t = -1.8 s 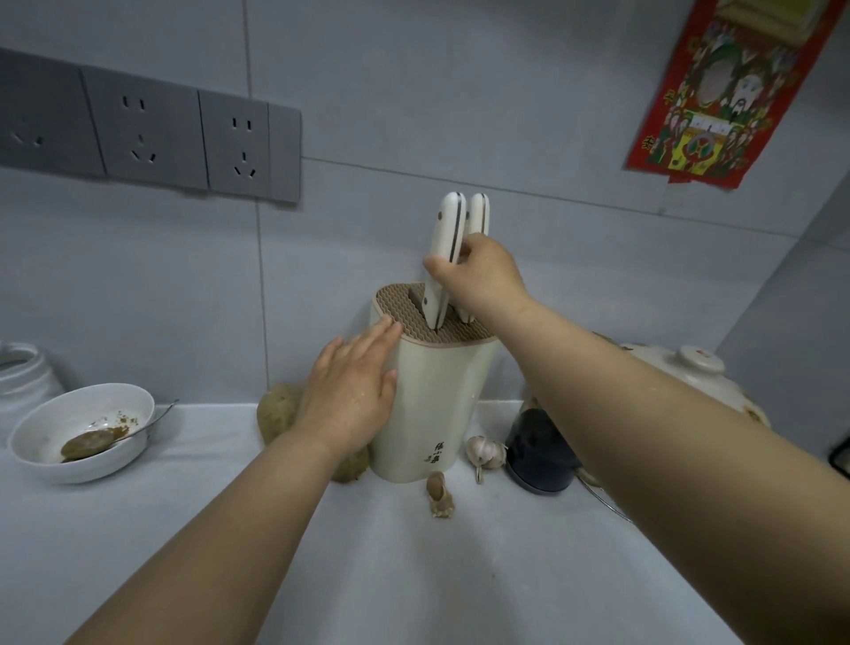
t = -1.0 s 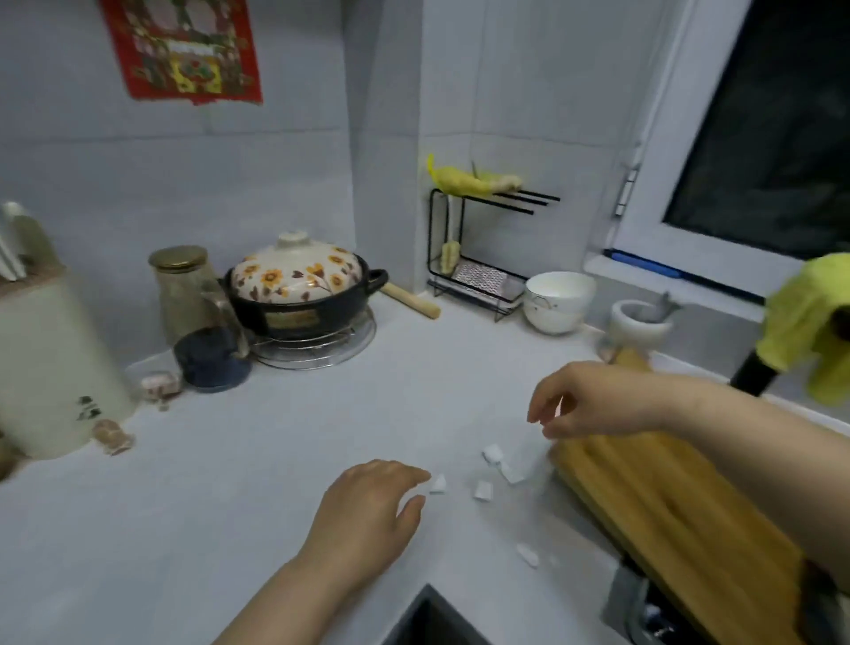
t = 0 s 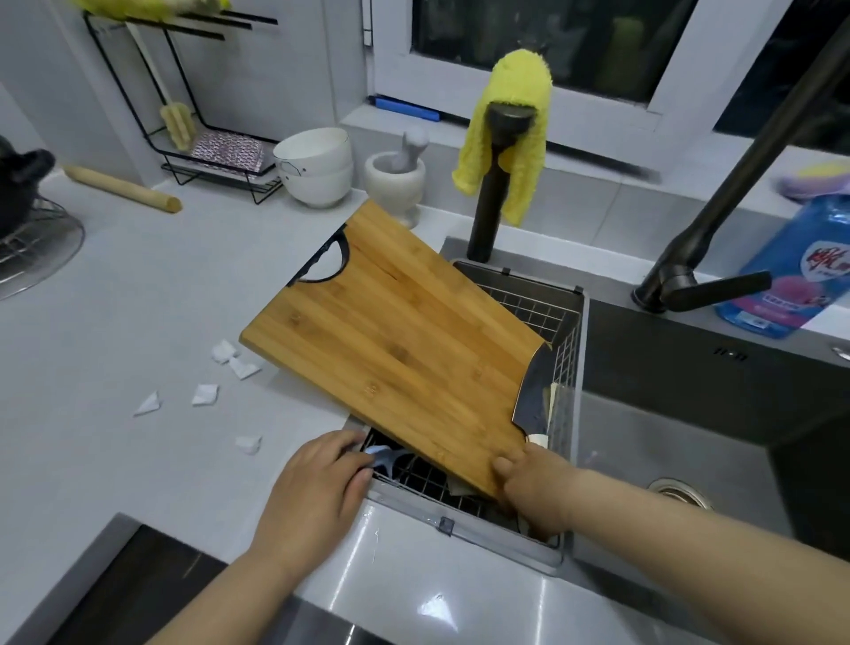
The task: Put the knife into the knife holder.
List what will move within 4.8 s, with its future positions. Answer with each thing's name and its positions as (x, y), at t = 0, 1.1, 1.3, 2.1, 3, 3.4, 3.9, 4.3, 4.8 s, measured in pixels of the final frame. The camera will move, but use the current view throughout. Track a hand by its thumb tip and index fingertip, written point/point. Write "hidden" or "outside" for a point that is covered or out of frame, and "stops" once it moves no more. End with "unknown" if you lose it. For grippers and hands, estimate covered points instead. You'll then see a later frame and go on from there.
white-handled kitchen knife: (537, 434) (554, 304) (549, 303) outside hidden hidden hidden hidden hidden
left hand: (370, 453)/(373, 464) (369, 475)/(379, 469) (363, 474)/(374, 468) outside unknown
right hand: (522, 503)/(504, 489) (528, 281)/(536, 267) (537, 234)/(546, 218) unknown

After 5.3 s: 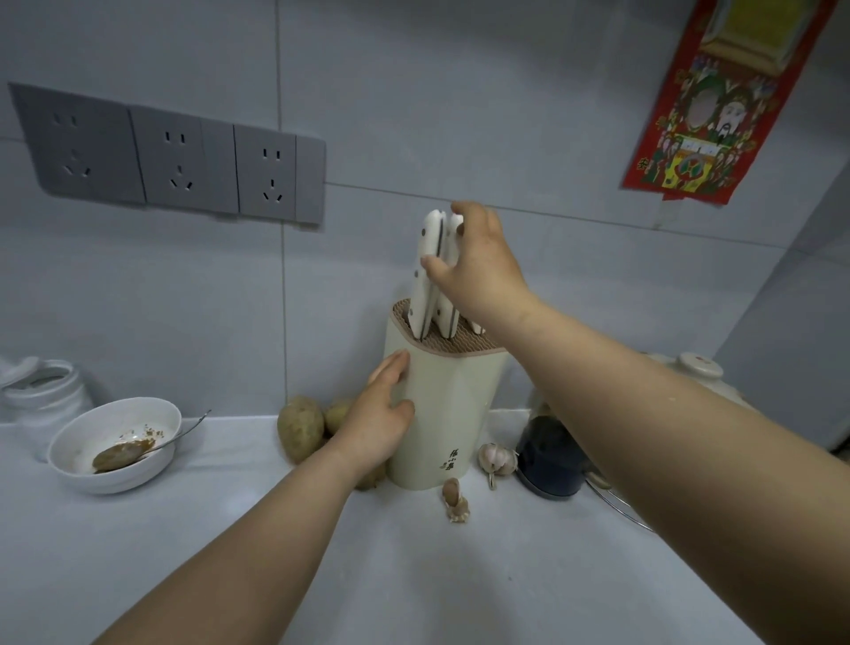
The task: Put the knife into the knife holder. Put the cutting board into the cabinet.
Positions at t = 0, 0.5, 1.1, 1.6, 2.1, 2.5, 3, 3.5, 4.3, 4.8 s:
left hand: (403, 398)/(403, 347) (530, 471)/(559, 475) unknown
right hand: (426, 247)/(450, 201) (627, 378)/(609, 379) unknown

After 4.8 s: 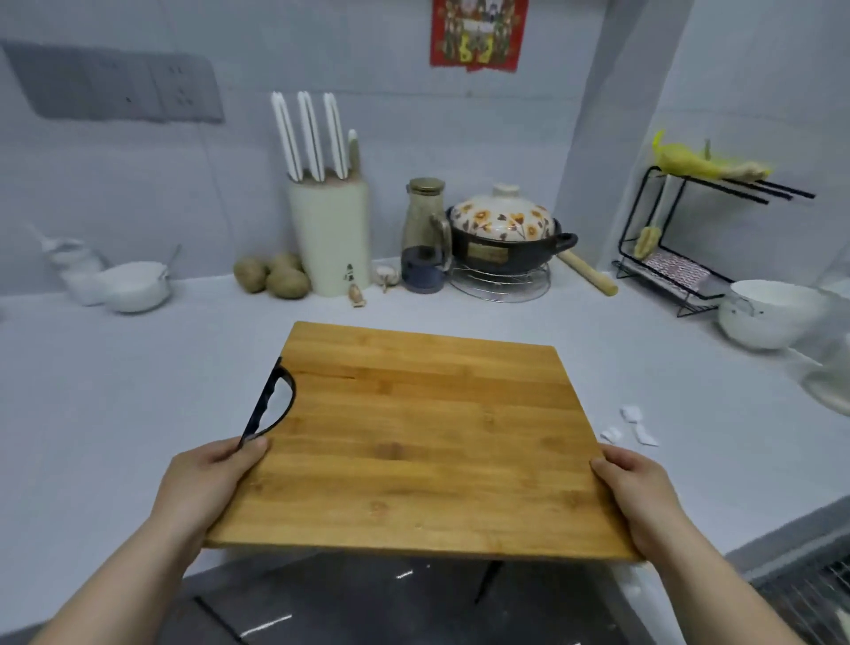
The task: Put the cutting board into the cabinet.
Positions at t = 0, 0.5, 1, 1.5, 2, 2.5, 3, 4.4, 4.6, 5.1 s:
bamboo cutting board: (422, 446) (266, 473) (279, 431) (282, 428) (269, 441) stops
gray cabinet door: (398, 585) (398, 585) (398, 585) (398, 585) (398, 585) (387, 582) (371, 581) outside outside outside
left hand: (272, 432)/(276, 437) (103, 491)/(113, 508) (145, 457)/(138, 487) (152, 458)/(141, 483) (129, 495)/(146, 469) (141, 497)/(153, 469) (143, 497)/(150, 472) (283, 572)/(280, 492) (283, 570)/(281, 489) (244, 511)/(264, 486)
right hand: (590, 458)/(575, 447) (451, 453)/(442, 450) (438, 414)/(432, 412) (435, 410)/(436, 404) (427, 552)/(427, 536) (255, 590)/(252, 555) (238, 608)/(240, 561) outside outside outside

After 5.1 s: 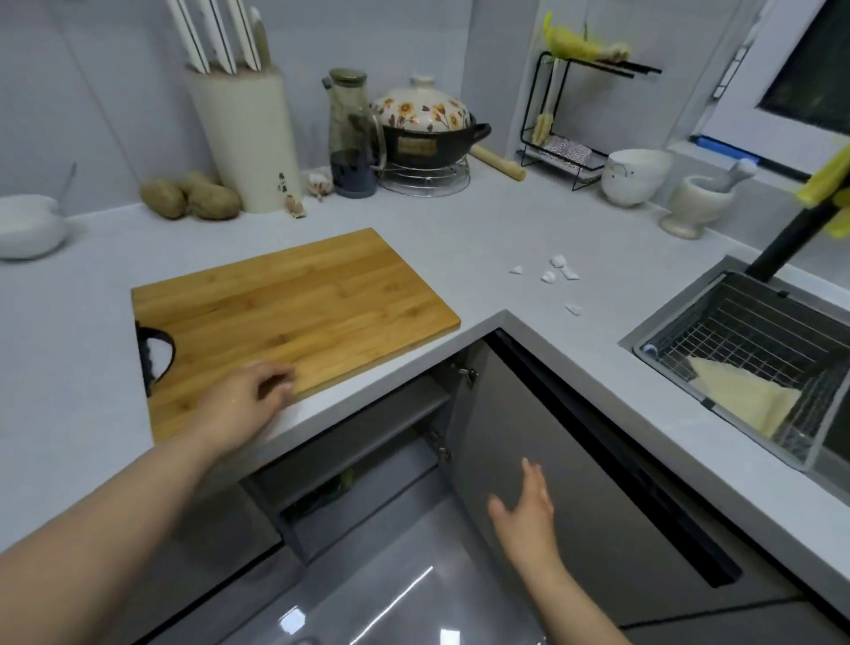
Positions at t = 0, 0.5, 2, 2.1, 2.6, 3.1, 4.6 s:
bamboo cutting board: (292, 322) (281, 334) (464, 597) (475, 610) (468, 611) (393, 555) (357, 502)
left hand: (291, 380)/(296, 363) (228, 285)/(204, 261) (328, 553)/(318, 536) (342, 573)/(336, 559) (351, 602)/(349, 594) (313, 595)/(313, 590) (300, 553)/(308, 558)
right hand: (490, 494)/(520, 452) (339, 376)/(349, 387) (584, 566)/(576, 530) (600, 584)/(590, 544) (575, 587)/(565, 557) (470, 524)/(467, 506) (453, 474)/(470, 476)

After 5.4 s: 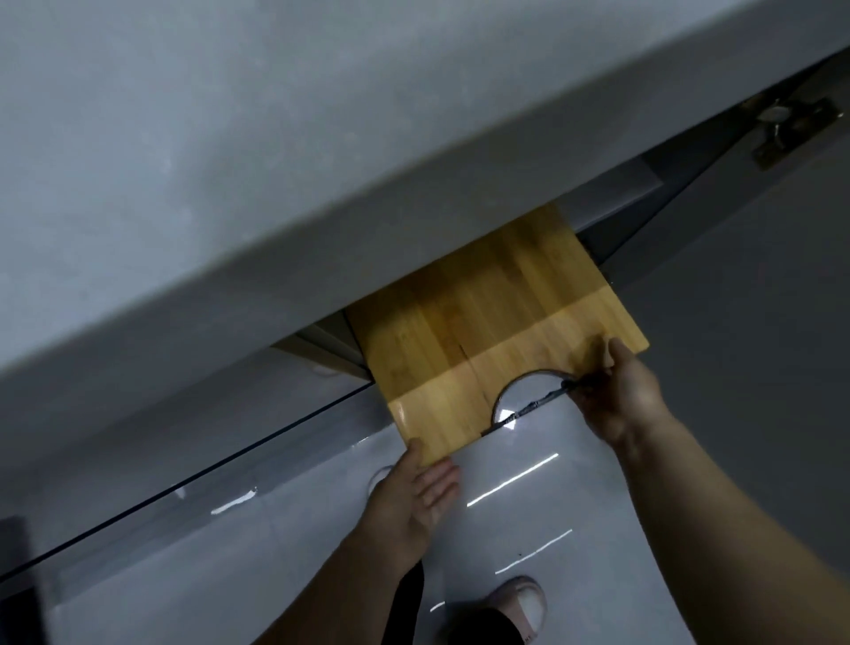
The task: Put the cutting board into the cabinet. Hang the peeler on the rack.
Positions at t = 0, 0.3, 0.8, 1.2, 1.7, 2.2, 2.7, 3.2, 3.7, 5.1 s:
bamboo cutting board: (485, 326) (476, 303) (463, 289) (455, 274) (455, 274) (455, 274) (455, 274) (455, 274) hidden hidden
gray cabinet door: (757, 332) (757, 332) (757, 332) (757, 332) (757, 332) outside outside (767, 442) (532, 286) outside
left hand: (425, 439)/(444, 448) (406, 408)/(423, 390) (414, 380)/(408, 337) (434, 367)/(411, 329) (540, 390)/(560, 359) unknown
right hand: (603, 337)/(577, 340) (576, 290)/(550, 290) (541, 244)/(524, 244) (531, 245)/(516, 243) (732, 330)/(713, 300) unknown

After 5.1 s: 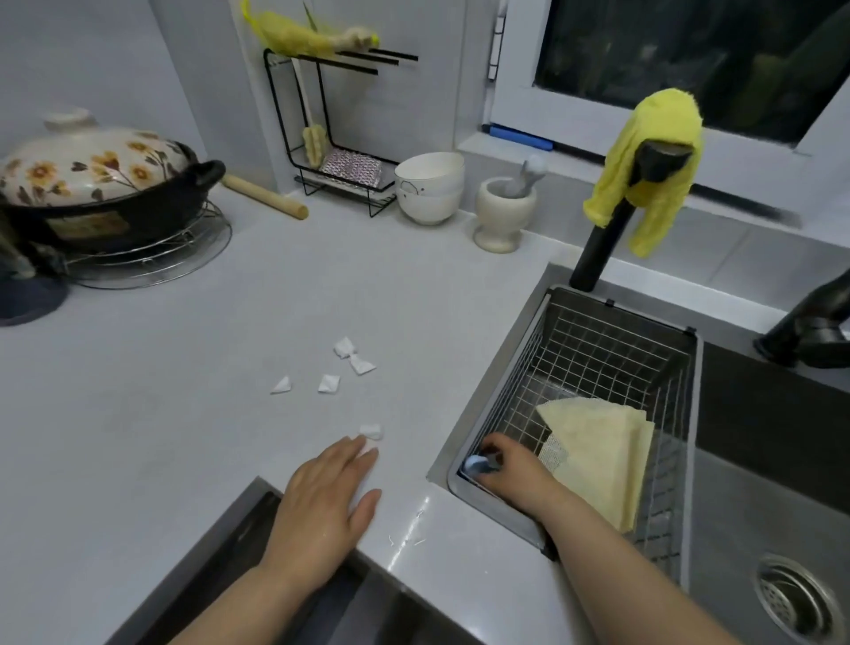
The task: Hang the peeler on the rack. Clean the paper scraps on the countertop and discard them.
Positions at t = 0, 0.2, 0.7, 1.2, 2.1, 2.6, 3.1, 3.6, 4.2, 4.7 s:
light blue peeler: (481, 464) (480, 467) (535, 430) (472, 268) (366, 81) (322, 77) (323, 92) stops
white paper scrap: (361, 364) (361, 364) (361, 364) (361, 364) (361, 364) (361, 364) (361, 364) (361, 364) (287, 376) (215, 388)
left hand: (376, 465)/(372, 483) (376, 469)/(371, 486) (343, 481)/(356, 437) (243, 321)/(250, 307) (260, 300)/(262, 307) (263, 294)/(264, 297) (262, 287)/(266, 297) (258, 288)/(257, 273) (248, 372)/(259, 376) (206, 344)/(234, 337)
right hand: (464, 469)/(472, 448) (471, 471)/(486, 465) (532, 432)/(535, 443) (467, 279)/(461, 275) (365, 101)/(375, 96) (321, 104)/(338, 72) (333, 118)/(345, 95) (365, 240)/(356, 237) (357, 354)/(349, 357) (235, 359)/(233, 348)

